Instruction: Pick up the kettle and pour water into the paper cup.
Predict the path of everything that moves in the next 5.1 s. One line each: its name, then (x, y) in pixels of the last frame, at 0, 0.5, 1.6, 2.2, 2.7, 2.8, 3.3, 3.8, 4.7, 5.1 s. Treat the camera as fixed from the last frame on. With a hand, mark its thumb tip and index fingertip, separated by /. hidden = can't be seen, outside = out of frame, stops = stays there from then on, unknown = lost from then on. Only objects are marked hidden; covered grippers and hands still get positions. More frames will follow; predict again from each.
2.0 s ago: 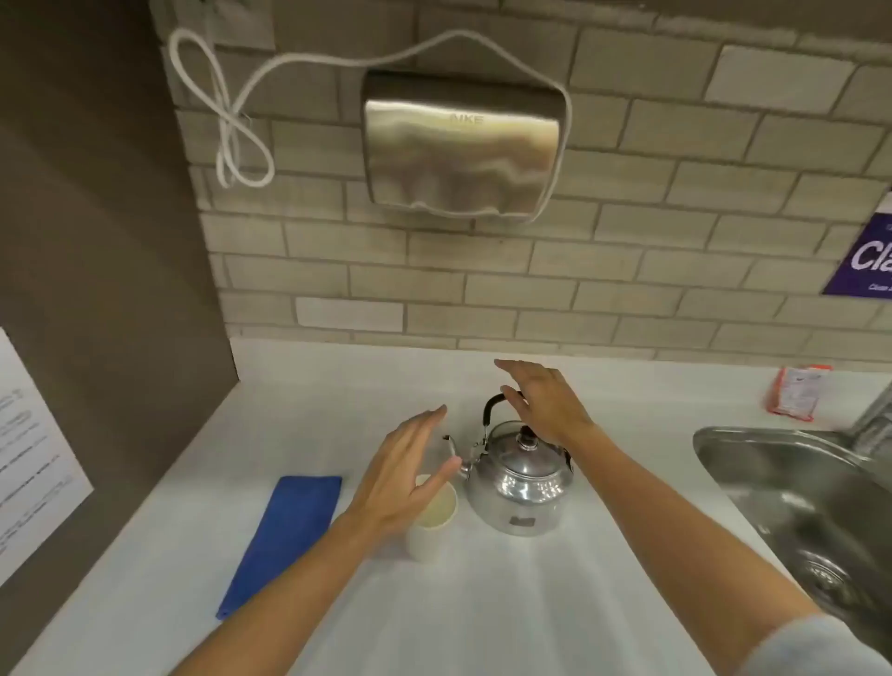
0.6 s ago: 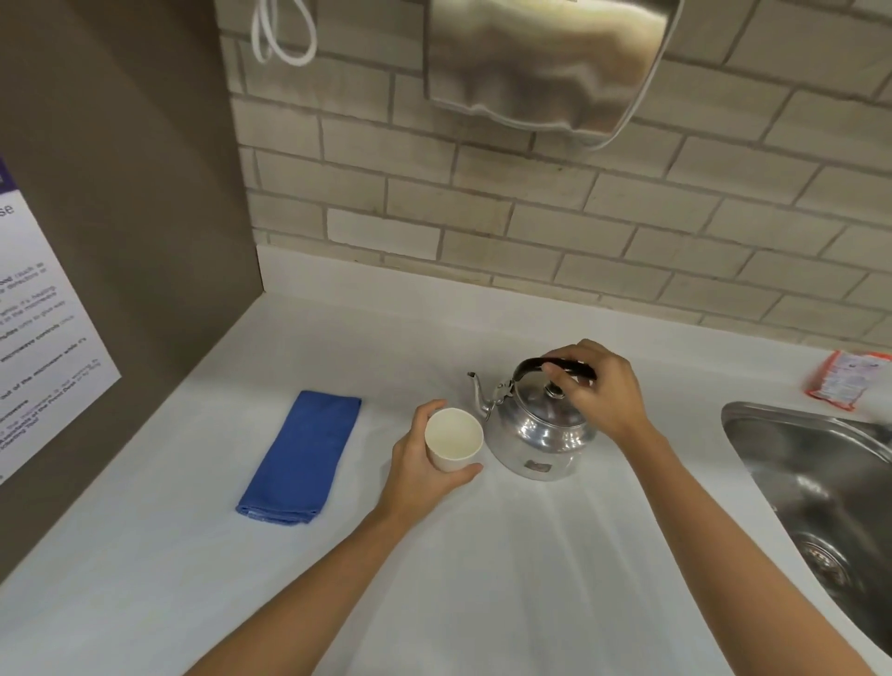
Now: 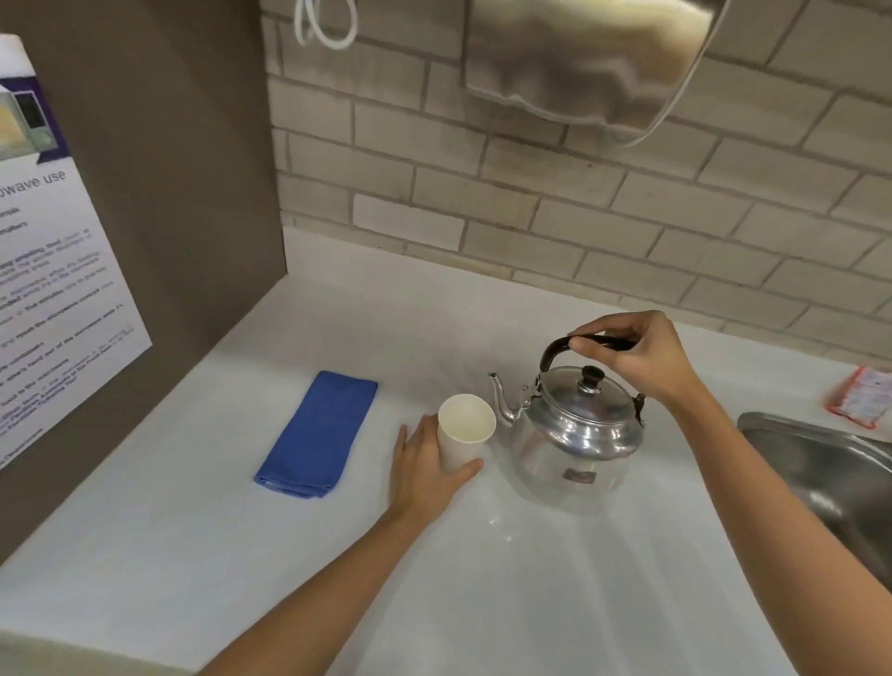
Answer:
silver kettle with black handle: (577, 431) (602, 457) (602, 438) (600, 435) (604, 434) (606, 432) (608, 430) (613, 429) stops
right hand: (568, 342)/(570, 335) (548, 368)/(550, 357) (523, 358)/(528, 350) (518, 356)/(522, 347) (518, 355)/(523, 345) stops

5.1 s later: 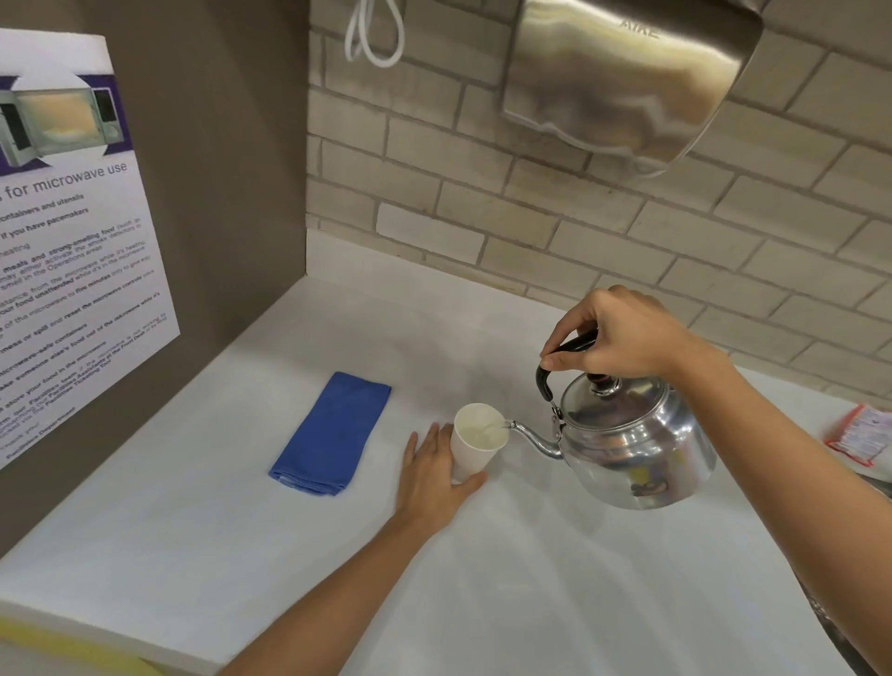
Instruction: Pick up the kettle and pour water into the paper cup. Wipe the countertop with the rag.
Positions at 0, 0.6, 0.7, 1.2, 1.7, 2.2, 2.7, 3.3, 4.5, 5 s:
silver kettle with black handle: (636, 438) (640, 438) (639, 437) (639, 436) (636, 434) (637, 435) (636, 435) (611, 457) (573, 410) (570, 409)
left hand: (486, 465)/(451, 422) (485, 465)/(450, 423) (485, 465)/(450, 423) (486, 465)/(451, 423) (487, 465)/(451, 422) (486, 466)/(450, 422) (487, 466)/(451, 422) (487, 468)/(449, 422) (487, 467)/(453, 423) (457, 468)/(447, 417)
right hand: (539, 362)/(544, 354) (540, 361)/(544, 353) (542, 361)/(544, 353) (537, 359)/(542, 351) (533, 356)/(539, 349) (533, 357)/(537, 349) (531, 359)/(537, 350) (578, 363)/(583, 361) (582, 353)/(592, 359) (554, 329)/(557, 311)

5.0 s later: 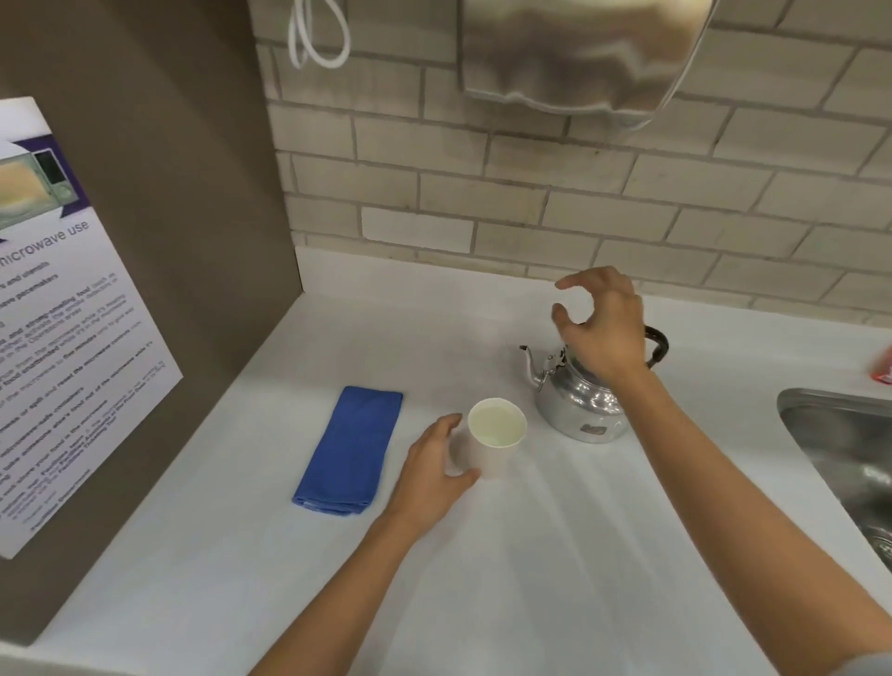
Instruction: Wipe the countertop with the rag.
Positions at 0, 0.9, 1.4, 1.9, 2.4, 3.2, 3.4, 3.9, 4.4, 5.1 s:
folded blue rag: (351, 449) (375, 417) (393, 445) (420, 426) (430, 427) (448, 575) (522, 614) (606, 586) (675, 563) (599, 556)
left hand: (480, 468)/(462, 416) (283, 476)/(290, 453) (286, 493)/(281, 452) (301, 492)/(291, 451) (303, 494)/(297, 454) (354, 484)/(352, 446) (405, 491)/(400, 449) (431, 501)/(420, 459) (434, 508)/(423, 464) (579, 545)/(562, 496)
right hand: (557, 310)/(557, 290) (352, 397)/(366, 367) (379, 425)/(385, 388) (407, 402)/(436, 377) (413, 403)/(441, 376) (426, 550)/(419, 494) (496, 584)/(486, 523) (587, 555)/(582, 504) (655, 529)/(654, 484) (613, 520)/(612, 483)

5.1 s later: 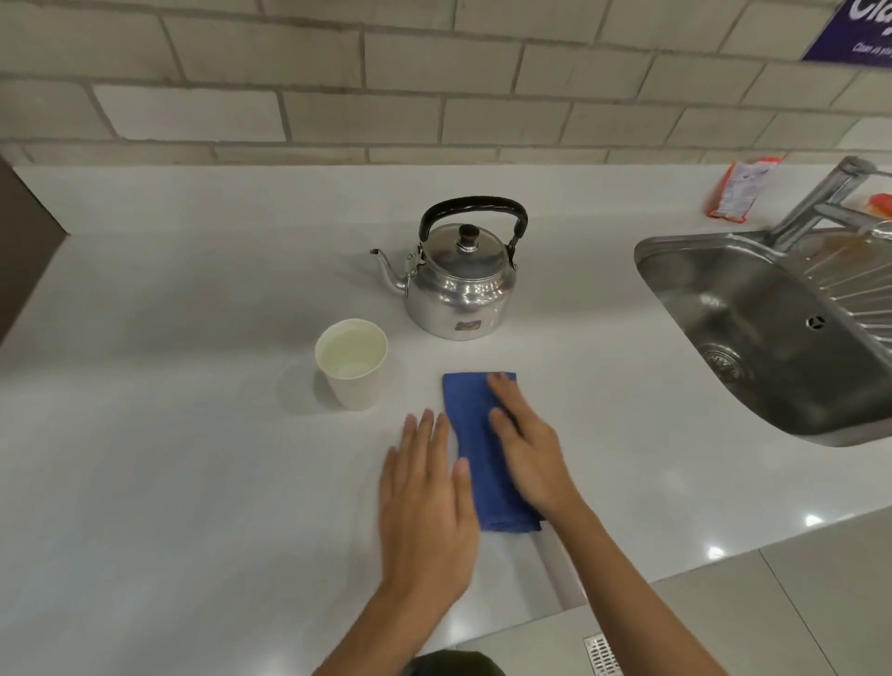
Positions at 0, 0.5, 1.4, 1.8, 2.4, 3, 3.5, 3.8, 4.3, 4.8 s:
folded blue rag: (489, 449) (490, 483) (444, 429) (453, 484) (283, 515) (165, 385) (156, 461) (238, 527) (153, 453) (138, 426)
left hand: (459, 455)/(437, 407) (524, 449)/(508, 405) (468, 409)/(438, 370) (487, 479)/(467, 436) (314, 499)/(294, 451) (193, 370)/(183, 333) (194, 433)/(172, 389) (276, 505)/(251, 449) (184, 422)/(167, 377) (176, 398)/(151, 355)
right hand: (496, 412)/(491, 376) (577, 399)/(577, 362) (541, 401)/(529, 368) (534, 402)/(526, 370) (519, 401)/(511, 369) (520, 399)/(509, 368) (518, 401)/(503, 367) (514, 404)/(500, 370) (400, 449)/(384, 418) (399, 448)/(382, 418)

